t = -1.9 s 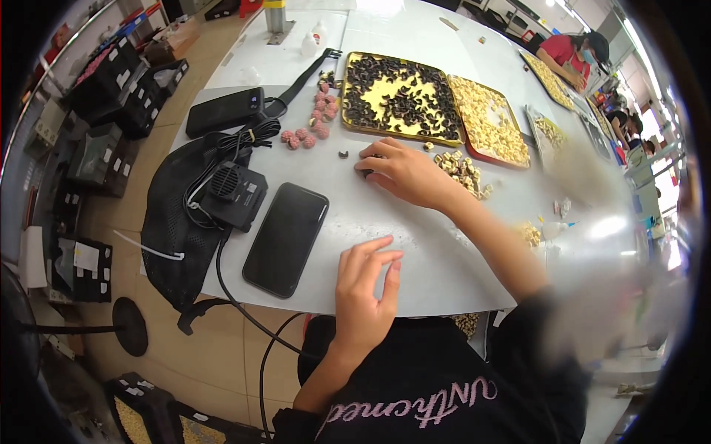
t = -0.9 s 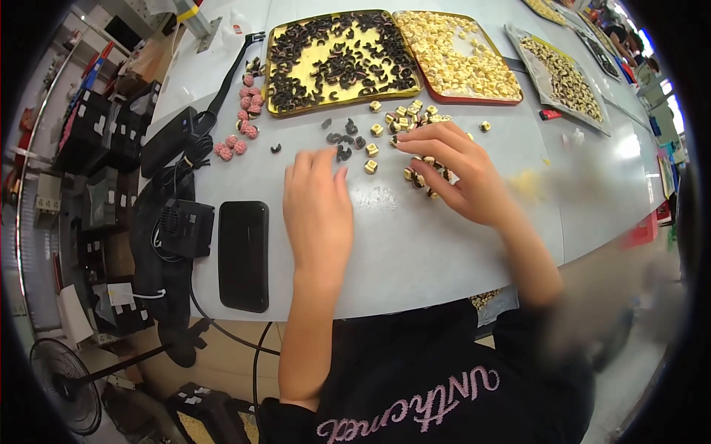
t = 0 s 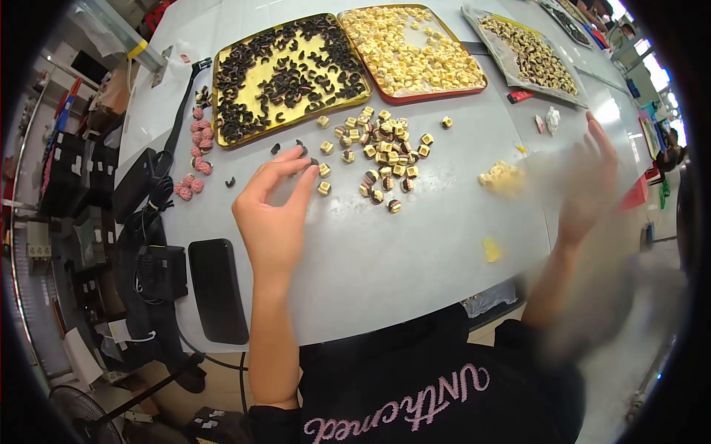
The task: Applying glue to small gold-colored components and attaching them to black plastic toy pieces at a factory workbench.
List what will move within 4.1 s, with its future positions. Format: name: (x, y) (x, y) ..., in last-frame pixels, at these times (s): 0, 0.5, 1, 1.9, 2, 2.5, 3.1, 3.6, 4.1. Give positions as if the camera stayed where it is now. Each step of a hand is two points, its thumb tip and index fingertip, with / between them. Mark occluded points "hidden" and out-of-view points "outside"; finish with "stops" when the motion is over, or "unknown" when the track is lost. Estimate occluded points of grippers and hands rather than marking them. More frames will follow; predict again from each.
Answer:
glue bottle with blue needle tip: (541, 167) (541, 167) (549, 169) (481, 124) (477, 125) (461, 148) stops
black C-shaped toy piece: hidden hidden (309, 180) (363, 221) (382, 224) (401, 246) (402, 250) stops
left hand: (309, 170)/(303, 162) (298, 169)/(292, 164) (319, 182)/(304, 176) (370, 234)/(353, 211) (391, 240)/(376, 214) (409, 259)/(399, 236) (408, 275)/(403, 237) stops
right hand: (575, 146)/(590, 124) (597, 174)/(618, 177) (553, 185)/(554, 161) (505, 116)/(456, 79) (502, 118)/(450, 92) (479, 144)/(429, 122) (479, 163)/(430, 136) (485, 166)/(433, 143) (499, 189)/(444, 146)

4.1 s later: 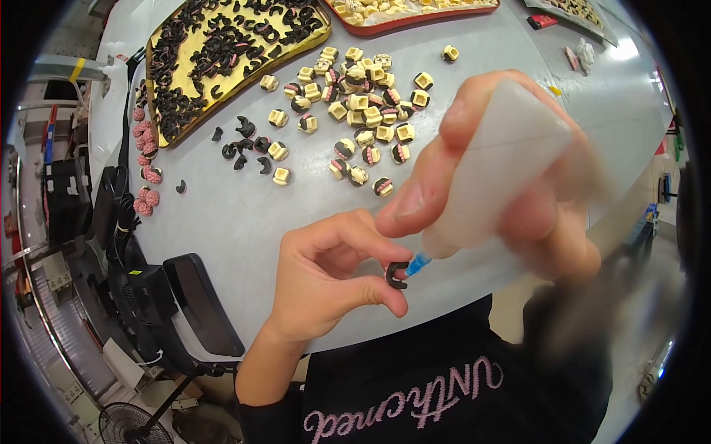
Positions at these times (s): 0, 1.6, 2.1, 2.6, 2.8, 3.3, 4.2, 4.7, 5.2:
glue bottle with blue needle tip: (500, 164) (507, 159) (512, 156) (633, 68) (633, 106) (596, 120) (602, 134) stops
black C-shaped toy piece: (396, 275) (399, 274) (396, 270) (370, 251) (359, 238) (356, 223) (364, 223) (399, 233) (389, 266)
left hand: (408, 304)/(398, 252) (409, 306)/(398, 252) (409, 303)/(397, 246) (383, 282)/(367, 239) (373, 264)/(358, 225) (369, 242)/(358, 214) (375, 243)/(363, 211) (409, 262)/(396, 218) (405, 290)/(386, 254)
right hand: (576, 247)/(448, 109) (555, 211)/(414, 52) (567, 55)/outside (660, 100)/(627, 47) (638, 117)/(630, 94) (594, 128)/(601, 107) (567, 154)/(571, 134) (485, 206)/(490, 179) (422, 270)/(422, 238)

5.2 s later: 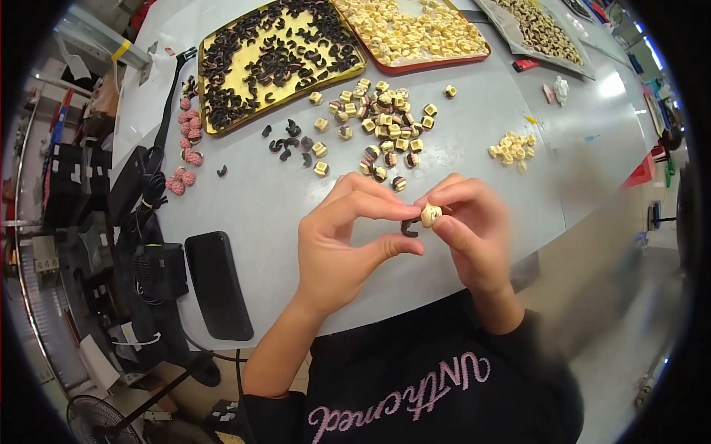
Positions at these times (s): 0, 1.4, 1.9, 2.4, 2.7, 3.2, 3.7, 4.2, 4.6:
black C-shaped toy piece: (409, 226) (449, 205) hidden hidden hidden hidden hidden hidden hidden
pale gold cube component: (431, 215) (458, 207) (411, 95) hidden hidden hidden hidden hidden hidden
left hand: (419, 249)/(408, 214) (420, 236)/(419, 206) (411, 233)/(424, 213) (334, 356)/(345, 339) (341, 388)/(347, 388) (301, 357)/(280, 356) (310, 340)/(309, 337) (314, 337)/(314, 336) (316, 335)/(316, 333)
right hand: (433, 228)/(433, 201) (451, 221)/(447, 186) (421, 101)/(420, 84) (423, 85)/(418, 72) (420, 89)/(412, 76) (420, 94)/(414, 71) (431, 89)/(430, 81) (427, 89)/(424, 81) (423, 91)/(425, 81)

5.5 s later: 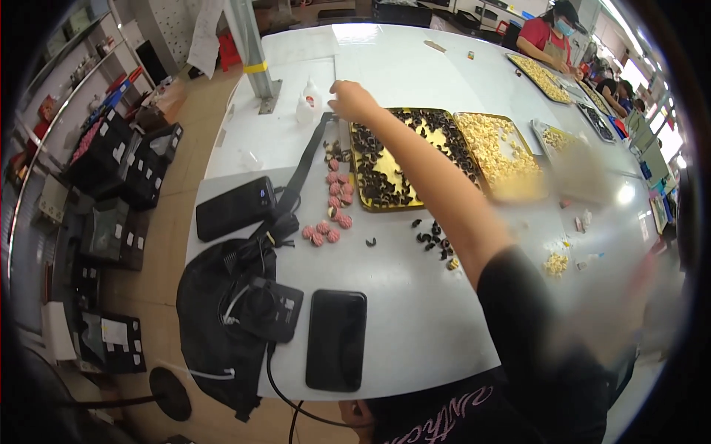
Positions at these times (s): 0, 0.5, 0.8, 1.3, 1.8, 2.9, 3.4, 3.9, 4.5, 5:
white bottle with red label: (309, 105) (308, 91) (386, 59) (602, 146) (605, 150) (571, 117) (574, 108) hidden hidden hidden
left hand: (358, 401)/(356, 398) (340, 386)/(337, 379) (339, 385)/(336, 378) (351, 381)/(349, 375) (354, 386)/(352, 380) (384, 359)/(382, 354) (389, 354)/(387, 350) (384, 339)/(382, 335) (361, 391)/(359, 386) (410, 422)/(416, 421)
right hand: (331, 102)/(335, 94) (304, 102)/(314, 90) (376, 67)/(389, 65) (597, 138)/(609, 146) (602, 140)/(613, 152) (565, 112)/(578, 121) (566, 104)/(580, 115) (573, 113)/(578, 117) unknown

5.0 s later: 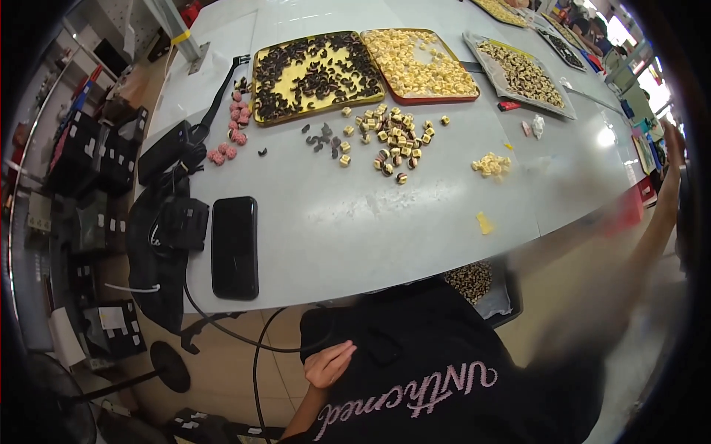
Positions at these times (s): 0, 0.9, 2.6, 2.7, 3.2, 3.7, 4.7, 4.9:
glue bottle with blue needle tip: hidden hidden (532, 133) (506, 131) (425, 158) (421, 164) hidden hidden
black C-shaped toy piece: hidden hidden (356, 213) (354, 217) (371, 235) (372, 241) stops
left hand: (346, 349)/(349, 348) (306, 150)/(308, 128) (360, 214)/(352, 203) (360, 218)/(350, 209) (375, 238)/(362, 231) (383, 252)/(364, 232) (386, 256)/(368, 234) (386, 257)/(367, 236)
right hand: (663, 132)/(666, 139) (509, 116)/(500, 104) (531, 138)/(521, 126) (512, 130)/(498, 118) (430, 144)/(412, 157) (419, 160)/(405, 166) unknown

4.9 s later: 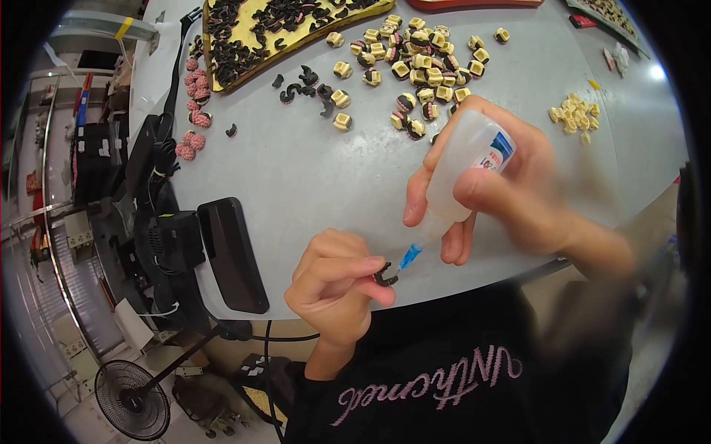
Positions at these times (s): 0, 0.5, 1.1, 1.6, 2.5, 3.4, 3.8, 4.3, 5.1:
glue bottle with blue needle tip: hidden (473, 160) (476, 147) hidden (623, 97) stops
black C-shaped toy piece: (384, 275) (383, 273) (381, 269) (358, 265) (370, 259) (407, 289) (413, 292) (439, 294) (430, 336)
pale gold cube component: hidden hidden hidden hidden hidden (432, 291) (425, 293) (445, 301) (436, 339)

